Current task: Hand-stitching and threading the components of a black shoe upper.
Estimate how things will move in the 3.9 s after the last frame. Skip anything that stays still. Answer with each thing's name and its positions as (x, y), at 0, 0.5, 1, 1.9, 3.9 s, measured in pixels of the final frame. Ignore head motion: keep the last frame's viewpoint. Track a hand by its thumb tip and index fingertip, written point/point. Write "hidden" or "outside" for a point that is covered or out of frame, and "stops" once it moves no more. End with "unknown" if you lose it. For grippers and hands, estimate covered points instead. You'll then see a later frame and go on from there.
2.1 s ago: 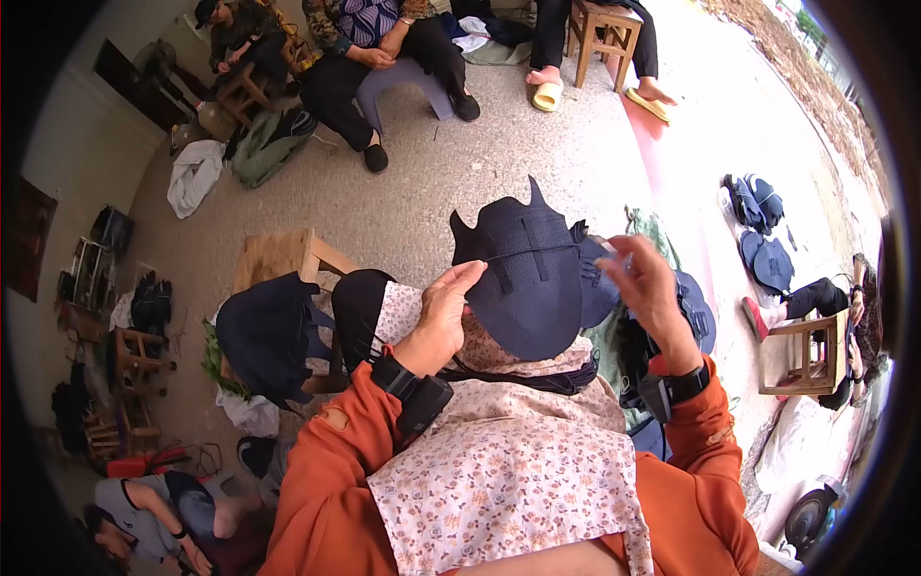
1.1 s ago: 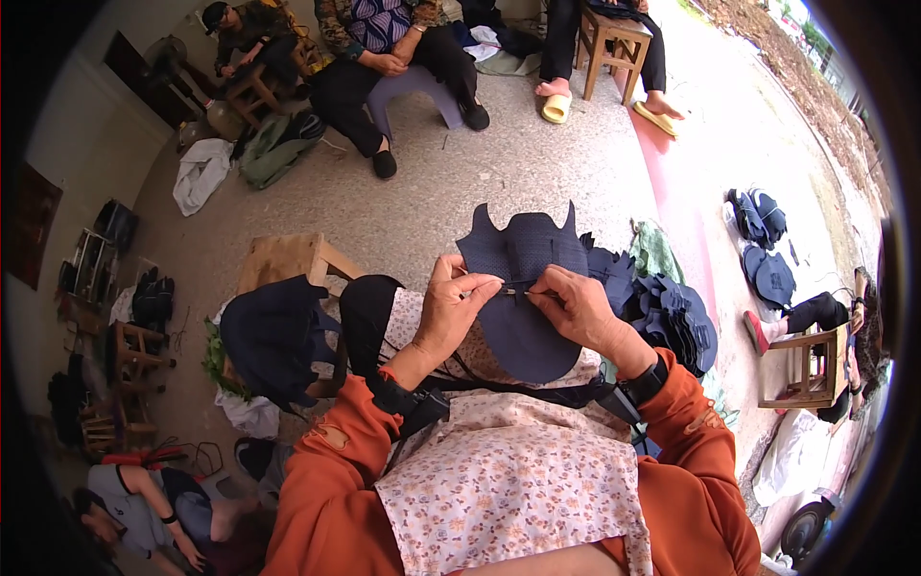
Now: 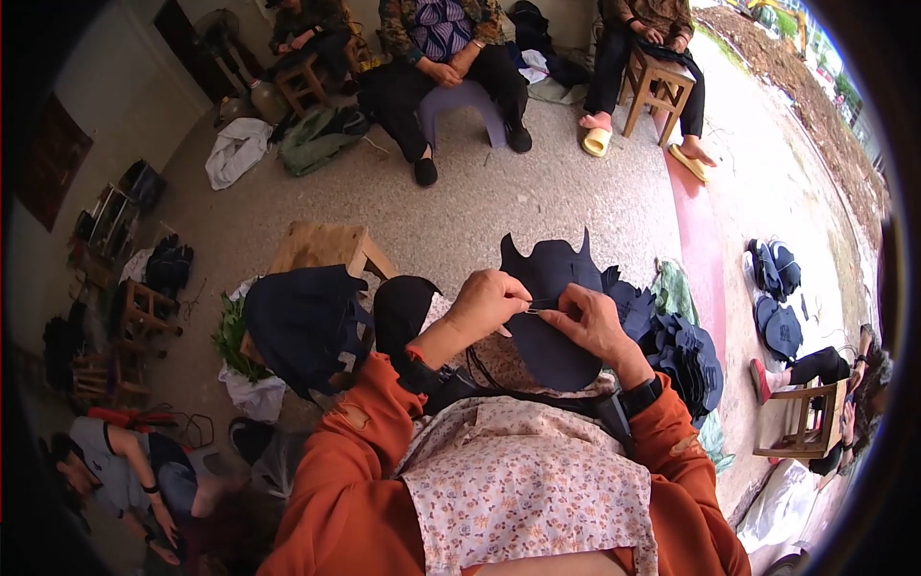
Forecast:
thin black lace cord: (538, 301) (537, 293) (535, 296) (516, 289) (525, 296)
right hand: (545, 316)/(569, 313) (552, 307)/(565, 306) (548, 309)/(560, 308) (536, 308)/(546, 304) (545, 314)/(555, 313)

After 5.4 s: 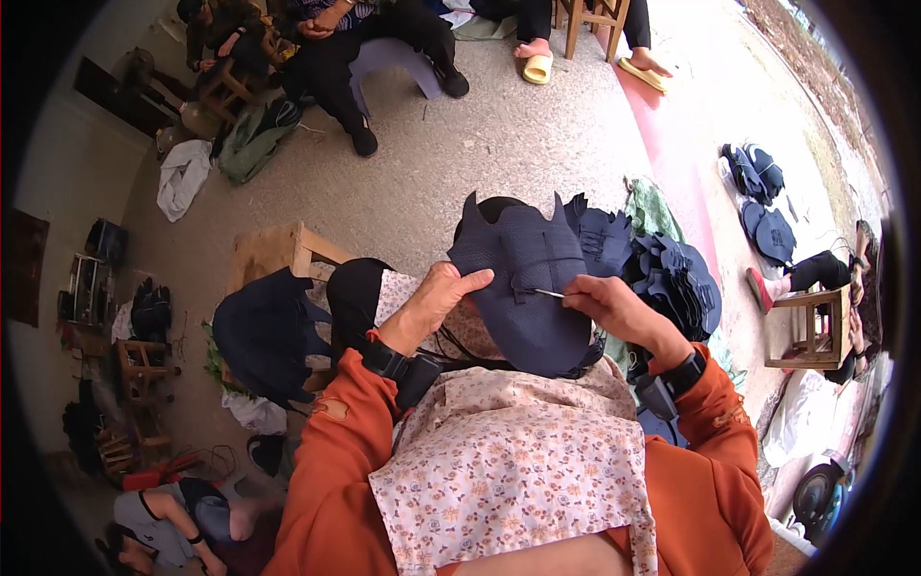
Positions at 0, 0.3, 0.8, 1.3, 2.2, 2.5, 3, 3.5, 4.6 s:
dark navy shoe upper: (527, 285) (530, 286) (523, 276) (527, 263) (525, 251) (522, 283) (519, 284) (522, 282) (530, 282)
metal threading needle: (548, 294) (654, 248) (577, 255) (547, 226) (530, 260) (525, 269) (523, 272) hidden (518, 270)
thin black lace cord: (535, 265) (531, 246) (543, 230) (532, 250) (514, 225) (514, 225) (514, 225) (514, 225) (475, 254)
left hand: (486, 274)/(487, 284) (484, 278)/(483, 286) (514, 277)/(502, 272) (485, 306)/(500, 272) (487, 233)/(492, 232) (500, 274)/(497, 263) (506, 283)/(501, 268) (514, 287)/(512, 273) (425, 273)/(419, 279)
right hand: (573, 298)/(574, 300) (653, 257)/(646, 267) (576, 275)/(575, 271) (561, 239)/(554, 230) (623, 222)/(622, 211) (556, 279)/(548, 268) (558, 282)/(545, 273) (534, 283)/(530, 277) (540, 282)/(543, 278)

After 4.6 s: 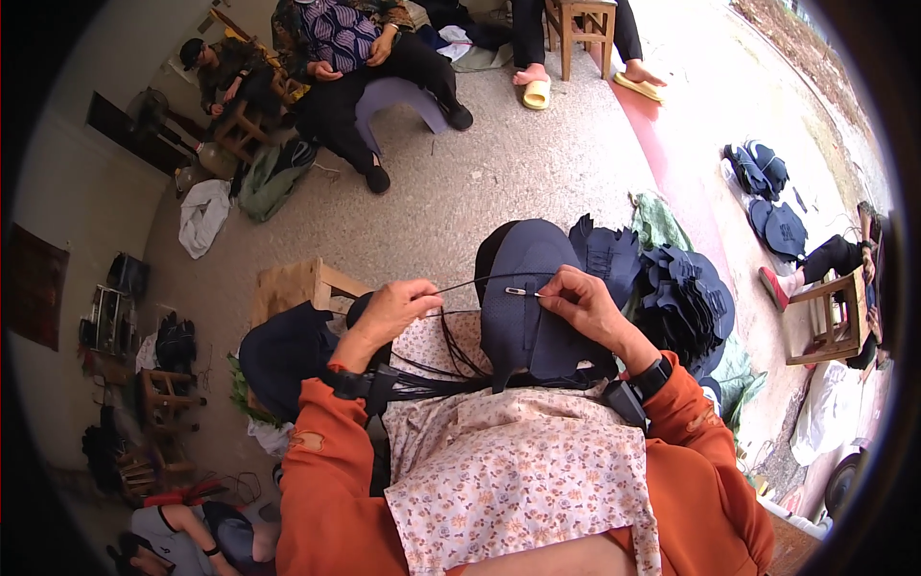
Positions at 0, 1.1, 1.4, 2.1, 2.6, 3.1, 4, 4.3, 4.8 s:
metal threading needle: (524, 292) (506, 294) (509, 294) (513, 300) (515, 295) (511, 298) (507, 300) (543, 308) (614, 284)
thin black lace cord: (482, 279) (464, 231) (476, 254) (483, 267) (499, 259) (499, 261) (492, 269) (521, 218) (520, 252)
left hand: (437, 300)/(432, 306) (453, 287)/(464, 277) (493, 279)/(497, 270) (497, 303)/(503, 296) (503, 301)/(510, 289) (499, 301)/(506, 283) (472, 299)/(478, 295) (494, 292)/(495, 300) (496, 273)/(488, 282)
right hand: (545, 301)/(548, 298) (532, 302)/(536, 299) (531, 302)/(535, 298) (528, 307)/(529, 303) (526, 304)/(528, 300) (530, 303)/(530, 300) (531, 307)/(532, 303) (570, 319)/(568, 315) (607, 281)/(605, 293)

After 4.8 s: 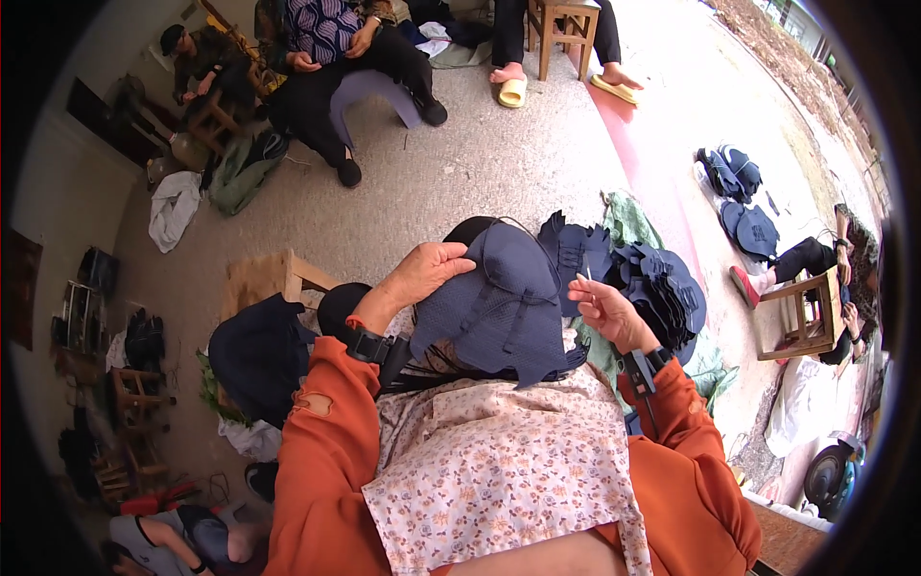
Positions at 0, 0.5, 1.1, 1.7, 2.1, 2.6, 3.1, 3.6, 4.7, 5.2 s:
dark navy shoe upper: (497, 302) (524, 302) (533, 305) (513, 324) (523, 327) (523, 325) (501, 286) (519, 290) (508, 295) (510, 300)
metal threading needle: (589, 279) (603, 247) (594, 253) (582, 260) (579, 251) (544, 251) (590, 253) (585, 310) (518, 210) (504, 240)
thin black lace cord: (497, 245) (516, 265) (530, 223) (574, 316) (567, 267) (530, 255) (437, 248) (511, 259) (514, 235) (514, 228)
left hand: (471, 266)/(464, 274) (484, 249)/(475, 244) (519, 305)/(498, 303) (474, 354)/(468, 348) (497, 356)/(492, 348) (497, 356)/(482, 353) (390, 240)/(375, 234) (499, 325)/(484, 322) (500, 313)/(497, 290) (508, 325)/(504, 291)
right hand: (581, 276)/(579, 288) (579, 259)/(580, 258) (588, 242)/(571, 242) (574, 278)/(568, 289) (576, 266)/(556, 265) (531, 270)/(534, 265) (582, 273)/(587, 278) (577, 335)/(589, 337) (506, 226)/(513, 237) (508, 264)/(520, 267)

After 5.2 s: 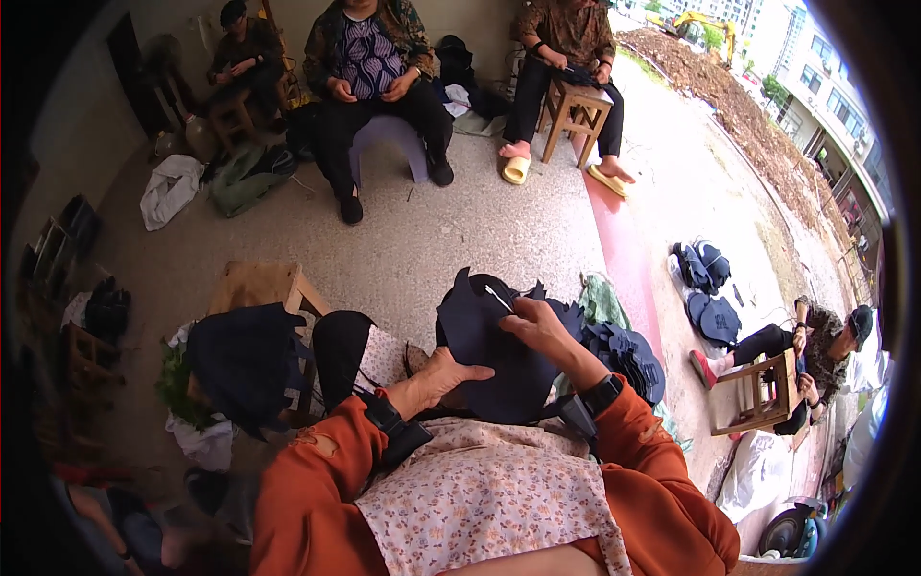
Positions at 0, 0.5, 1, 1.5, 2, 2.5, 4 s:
dark navy shoe upper: (497, 353) (501, 352) (515, 356) stops
metal threading needle: (499, 300) (543, 218) (574, 208) (590, 204) (492, 344) (512, 356) (530, 271)
thin black lace cord: (514, 290) (521, 281) (536, 274) (540, 275) (520, 309) (518, 313) (519, 298)
left hand: (492, 374)/(490, 346) (485, 380)/(483, 349) (505, 348)/(508, 322) (507, 353)/(507, 347) (492, 367)/(504, 323) (494, 372)/(502, 326) (514, 349)/(505, 335)
right hand: (500, 321)/(509, 325) (528, 240)/(531, 232) (555, 236)/(549, 231) (567, 220)/(561, 215) (495, 360)/(499, 353) (522, 368)/(526, 363) (525, 290)/(518, 285)

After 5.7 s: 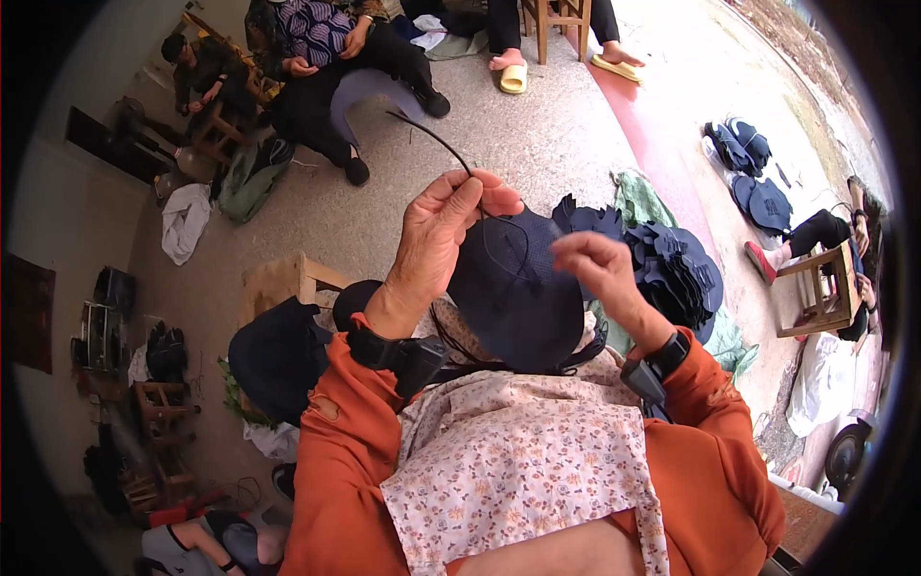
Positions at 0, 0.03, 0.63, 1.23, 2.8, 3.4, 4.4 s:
metal threading needle: hidden hidden (526, 258) (604, 246) (532, 284) (503, 292) (502, 288)
thin black lace cord: (481, 209) (481, 211) (437, 251) (534, 279) (482, 295) (446, 267) (492, 288)
left hand: (472, 184)/(495, 181) (476, 189)/(501, 187) (398, 224)/(422, 213) (432, 281)/(438, 291) (512, 301)/(499, 264) (435, 253)/(438, 237) (486, 300)/(495, 289)
right hand: (567, 259)/(554, 250) (566, 253)/(554, 242) (530, 278)/(525, 273) (601, 256)/(601, 265) (556, 283)/(554, 281) (525, 292)/(528, 285) (522, 287)/(525, 285)

